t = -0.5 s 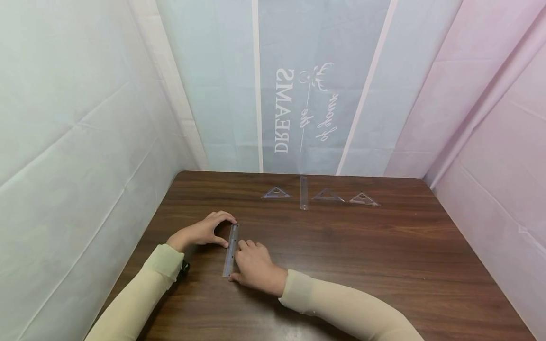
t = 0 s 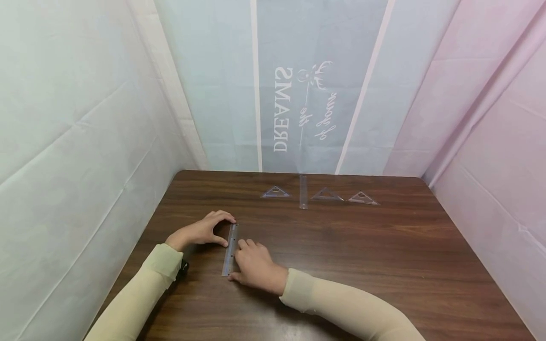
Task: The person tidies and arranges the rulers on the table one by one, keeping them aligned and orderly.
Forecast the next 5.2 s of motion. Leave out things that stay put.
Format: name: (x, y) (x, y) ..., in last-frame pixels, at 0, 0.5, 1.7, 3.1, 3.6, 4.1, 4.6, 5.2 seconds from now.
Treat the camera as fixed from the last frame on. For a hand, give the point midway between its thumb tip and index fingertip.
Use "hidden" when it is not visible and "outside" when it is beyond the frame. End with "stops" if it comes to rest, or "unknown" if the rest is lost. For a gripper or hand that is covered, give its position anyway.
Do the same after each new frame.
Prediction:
clear bluish straight ruler: (230, 249) (234, 269) (234, 269) (234, 269) (234, 269) (234, 269) hidden hidden
left hand: (234, 236) (239, 226) (271, 201) (295, 188) stops
right hand: (237, 272) (238, 266) (281, 230) (307, 216) (306, 215) (306, 211) stops

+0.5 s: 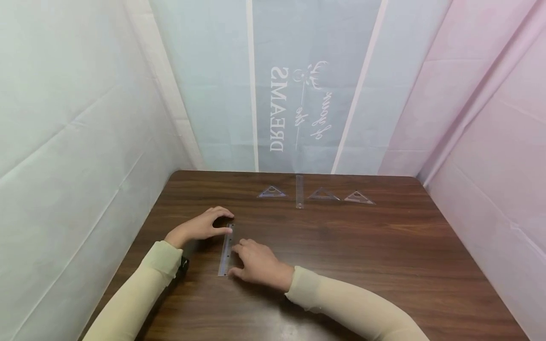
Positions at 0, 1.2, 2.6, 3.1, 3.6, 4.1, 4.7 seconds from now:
left hand: (235, 226) (267, 200) (291, 187) stops
right hand: (234, 265) (278, 229) (303, 215) (302, 214) (302, 211) stops

